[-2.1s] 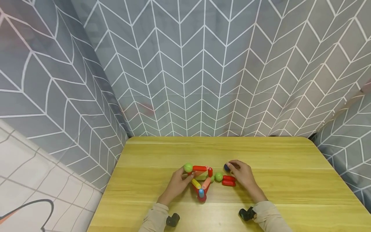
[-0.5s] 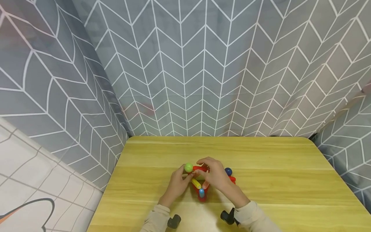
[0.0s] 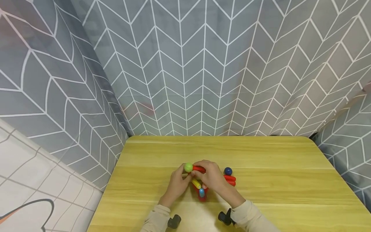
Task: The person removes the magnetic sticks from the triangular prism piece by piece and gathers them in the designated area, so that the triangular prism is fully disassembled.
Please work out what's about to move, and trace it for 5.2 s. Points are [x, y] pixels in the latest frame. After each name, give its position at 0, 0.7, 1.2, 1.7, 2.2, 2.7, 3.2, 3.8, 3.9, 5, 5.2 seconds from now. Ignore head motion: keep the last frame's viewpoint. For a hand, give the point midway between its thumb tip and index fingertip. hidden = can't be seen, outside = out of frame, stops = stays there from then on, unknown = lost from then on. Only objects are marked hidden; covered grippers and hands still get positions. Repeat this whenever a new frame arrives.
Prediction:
magnetic triangular prism: [199, 184] [199, 185] [201, 181] [201, 181] [202, 181] [202, 181] [203, 182] [203, 180] [204, 180] [208, 176] [209, 175]
short red magnetic stick: [199, 169] [202, 168] [213, 163] [230, 173] [232, 186] [230, 187] stops
green magnetic ball: [188, 168] [188, 168] [188, 168] [188, 168] [189, 168] [189, 171] [189, 174] [190, 177] [191, 177] [195, 181] [195, 182]
long pink magnetic stick: [206, 184] [206, 184] [206, 184] [206, 184] [207, 183] [208, 183] [210, 182] [210, 177] [210, 177] [214, 176] [214, 175]
left hand: [193, 171] [193, 172] [193, 172] [193, 173] [190, 177] [192, 180] [192, 184] [194, 185] [194, 185] [197, 189] [195, 190]
right hand: [191, 170] [193, 169] [208, 164] [227, 173] [230, 188] [230, 190] [230, 189] [226, 179] [224, 179] [190, 183] [190, 184]

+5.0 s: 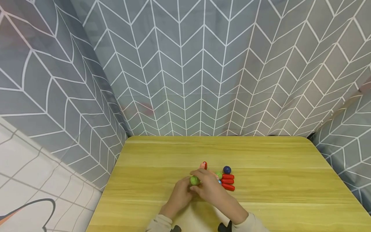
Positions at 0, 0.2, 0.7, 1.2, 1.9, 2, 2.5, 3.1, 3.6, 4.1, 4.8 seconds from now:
magnetic triangular prism: [207, 175] [208, 175] [208, 175] [208, 175] [208, 175] [208, 175] [200, 179] stops
green magnetic ball: [194, 180] [194, 181] [194, 181] [194, 181] [194, 180] [195, 179] [206, 169] [232, 160] [238, 166] [237, 169] [236, 171]
long pink magnetic stick: [202, 166] [202, 166] [202, 166] [202, 166] [202, 166] [202, 166] [197, 172] stops
right hand: [189, 182] [189, 183] [192, 183] [192, 183] [189, 182] [190, 181] [199, 170] [228, 159] [235, 165] stops

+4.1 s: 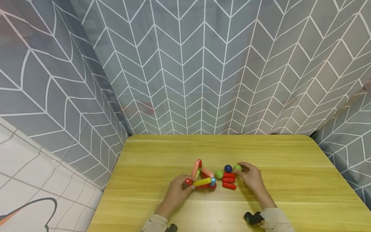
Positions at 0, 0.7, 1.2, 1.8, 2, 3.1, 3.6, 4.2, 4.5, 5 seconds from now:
long yellow magnetic stick: [202, 182] [202, 182] [202, 182] [202, 182] [202, 182] [199, 184] [198, 187] [199, 190] [201, 192] [202, 192]
right hand: [236, 168] [236, 166] [239, 166] [230, 160] [220, 163] [201, 186] [200, 191] [199, 195] [197, 194] [195, 193]

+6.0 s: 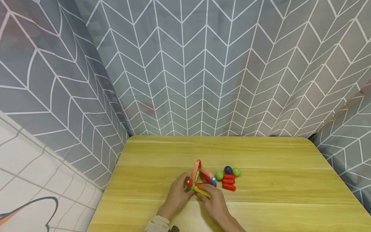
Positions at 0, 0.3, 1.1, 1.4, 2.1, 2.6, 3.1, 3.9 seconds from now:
long yellow magnetic stick: [202, 192] [202, 192] [209, 194] [222, 190] [235, 193] stops
right hand: [196, 192] [196, 192] [201, 195] [214, 190] [231, 192] [232, 193] [229, 195] [232, 194]

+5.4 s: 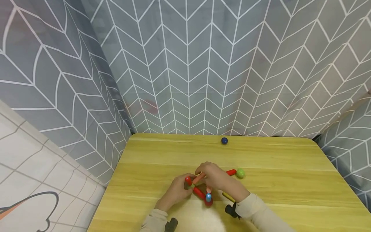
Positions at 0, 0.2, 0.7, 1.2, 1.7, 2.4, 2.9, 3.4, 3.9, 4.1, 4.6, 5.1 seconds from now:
dark blue magnetic ball: [224, 140] [224, 140] [224, 140] [224, 140] [224, 140] [224, 140] [224, 140] [224, 140] [224, 140] [234, 154] [257, 188] [279, 219]
long pink magnetic stick: [198, 179] [198, 179] [198, 179] [198, 176] [208, 161] [233, 173] [235, 193] [235, 204] stops
long pink magnetic stick: [209, 189] [207, 181] stops
right hand: [196, 179] [194, 182] [194, 183] [194, 179] [201, 164] [226, 173] [232, 193] [234, 206] [236, 207] [247, 207] [268, 216] [270, 206]

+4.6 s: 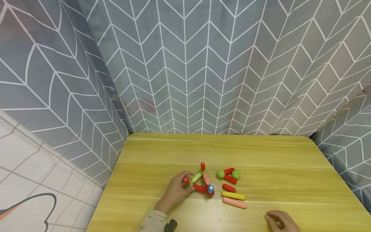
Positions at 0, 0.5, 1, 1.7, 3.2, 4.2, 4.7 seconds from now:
dark blue magnetic ball: [255, 184] [277, 217] [267, 208] [246, 171] [227, 166] stops
long pink magnetic stick: [206, 178] [206, 178] [206, 178] [206, 178] [208, 176] [213, 169] [214, 171]
right hand: [266, 214] [268, 204] [263, 203] [243, 171] [199, 178] [210, 173] [206, 174]

